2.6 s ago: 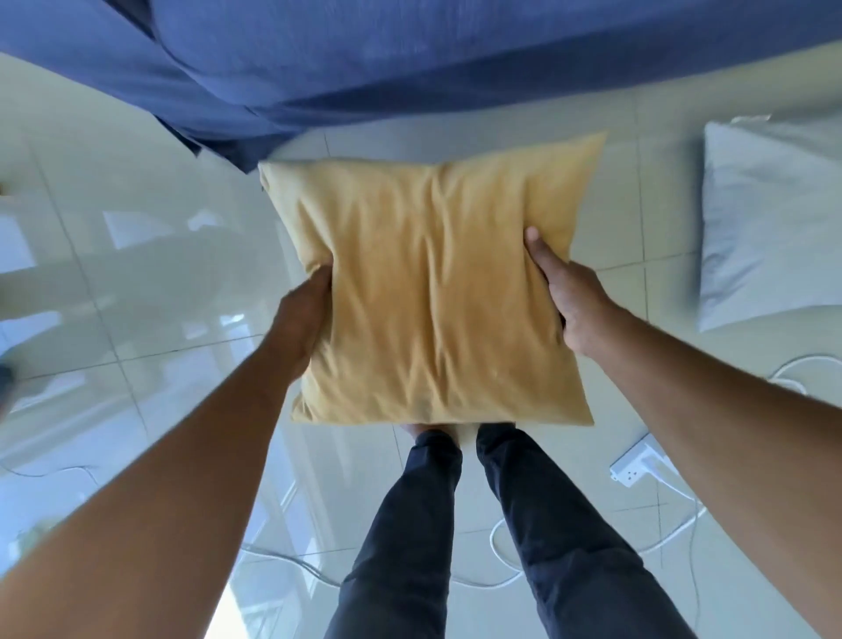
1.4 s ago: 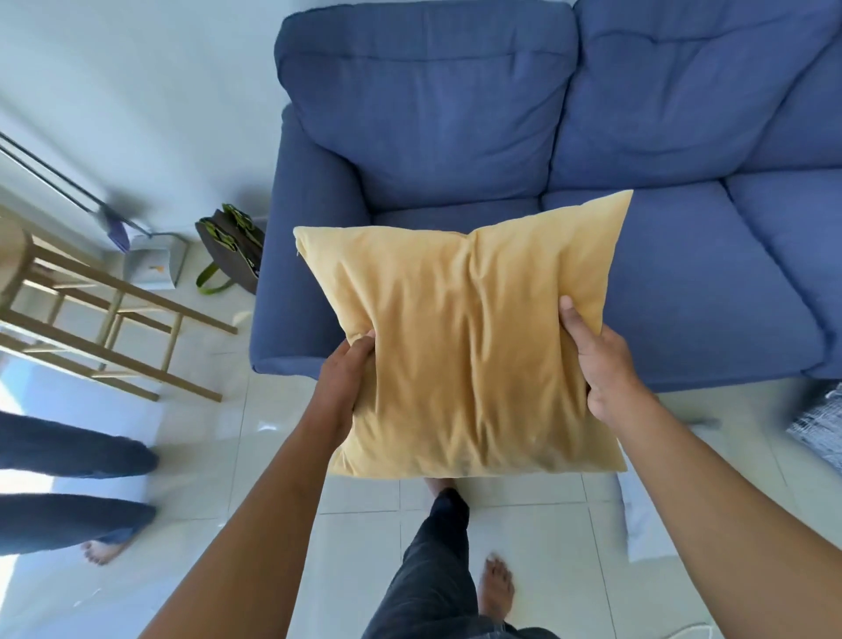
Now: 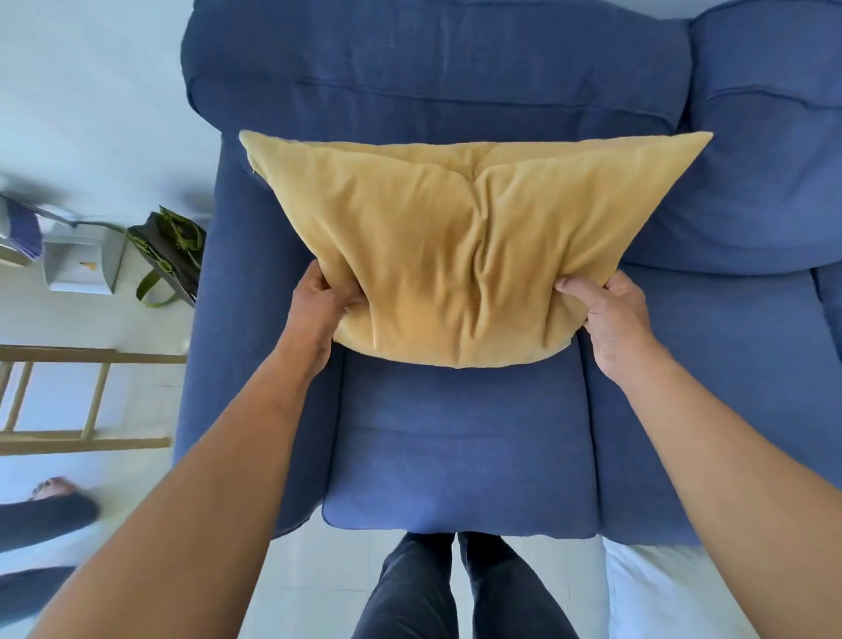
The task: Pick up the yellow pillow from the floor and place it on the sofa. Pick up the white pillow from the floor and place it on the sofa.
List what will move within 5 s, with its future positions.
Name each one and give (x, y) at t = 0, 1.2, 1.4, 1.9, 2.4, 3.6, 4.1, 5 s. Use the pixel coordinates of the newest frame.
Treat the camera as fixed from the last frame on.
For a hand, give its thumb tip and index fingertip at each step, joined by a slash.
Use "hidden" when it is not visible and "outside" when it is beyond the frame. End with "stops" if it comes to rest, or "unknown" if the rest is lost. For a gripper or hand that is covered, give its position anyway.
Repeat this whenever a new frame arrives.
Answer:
yellow pillow: (467, 250) (469, 255) (471, 256) (467, 253) (444, 237) stops
left hand: (366, 303)/(358, 269) (333, 187)/(325, 172) (351, 192)/(341, 184) (355, 195)/(339, 201) (494, 348)/(477, 330) outside outside (710, 572)/(688, 539)
right hand: (552, 283)/(565, 269) (627, 181)/(633, 203) (618, 184)/(612, 204) (620, 178)/(619, 210) (676, 320)/(677, 321) outside outside outside

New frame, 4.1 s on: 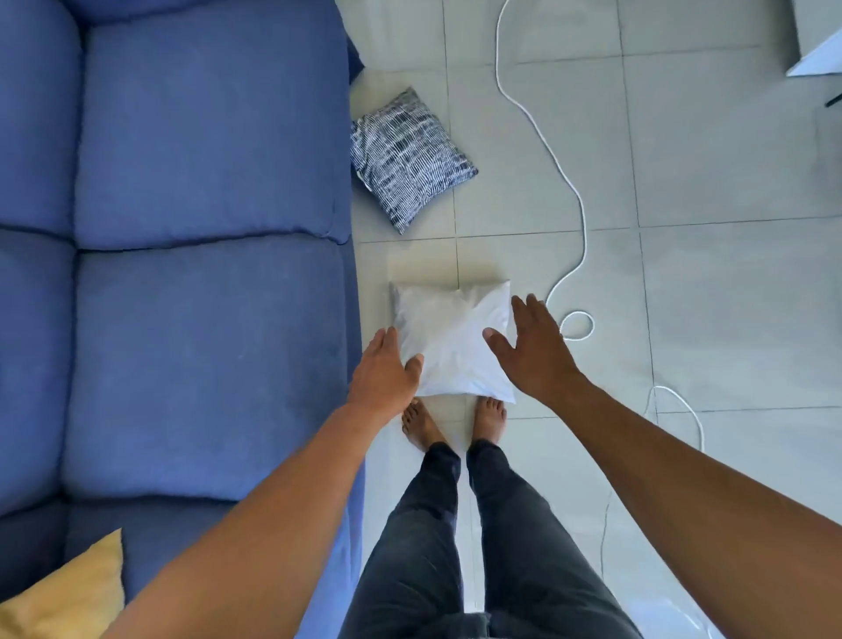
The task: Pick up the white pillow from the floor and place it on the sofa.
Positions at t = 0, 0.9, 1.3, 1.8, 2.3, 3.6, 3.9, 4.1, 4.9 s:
white pillow: (454, 339) (452, 336) (455, 332) (459, 310) (399, 285) (78, 355) (29, 352) (61, 360) (54, 367)
left hand: (415, 352)/(387, 324) (414, 318)/(395, 326) (421, 314)/(420, 318) (404, 289)/(406, 293) (298, 289)/(306, 293) outside outside outside outside
right hand: (489, 329)/(519, 298) (477, 315)/(500, 317) (481, 302)/(494, 315) (497, 264)/(507, 277) (440, 215)/(456, 226) outside outside outside outside

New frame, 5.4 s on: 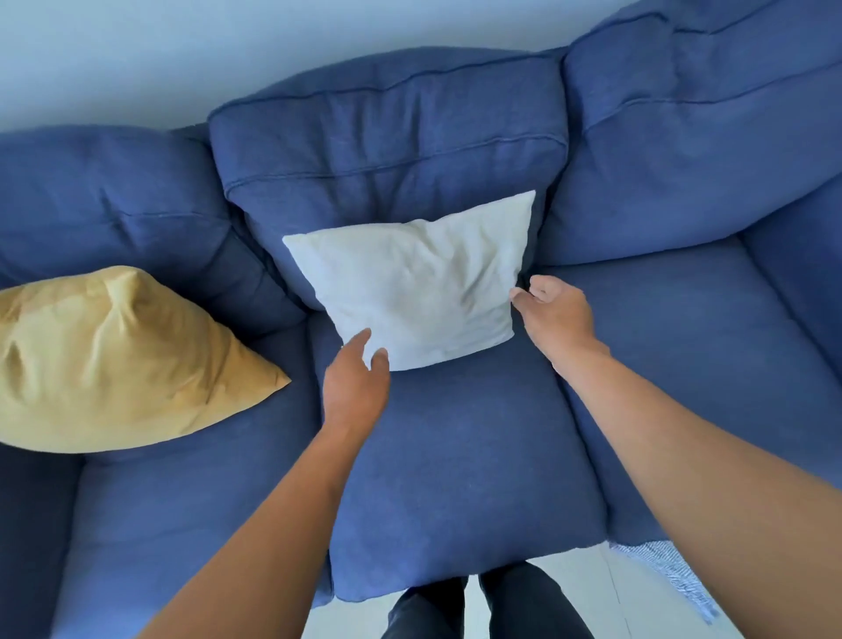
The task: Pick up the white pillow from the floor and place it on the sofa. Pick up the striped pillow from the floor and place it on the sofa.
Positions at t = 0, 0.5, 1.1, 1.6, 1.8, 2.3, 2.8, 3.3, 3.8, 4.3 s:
black and white striped pillow: (671, 570) (671, 570) (671, 570) (671, 570) (671, 570) (671, 570) (701, 526) (794, 619) outside outside
left hand: (381, 352)/(372, 330) (589, 427)/(577, 374) outside outside outside (775, 565)/(753, 534) (700, 509)/(675, 500) (804, 581)/(785, 576) outside outside
right hand: (520, 297)/(521, 308) (665, 451)/(706, 425) outside outside outside (825, 602)/outside (775, 545)/(758, 561) outside outside outside

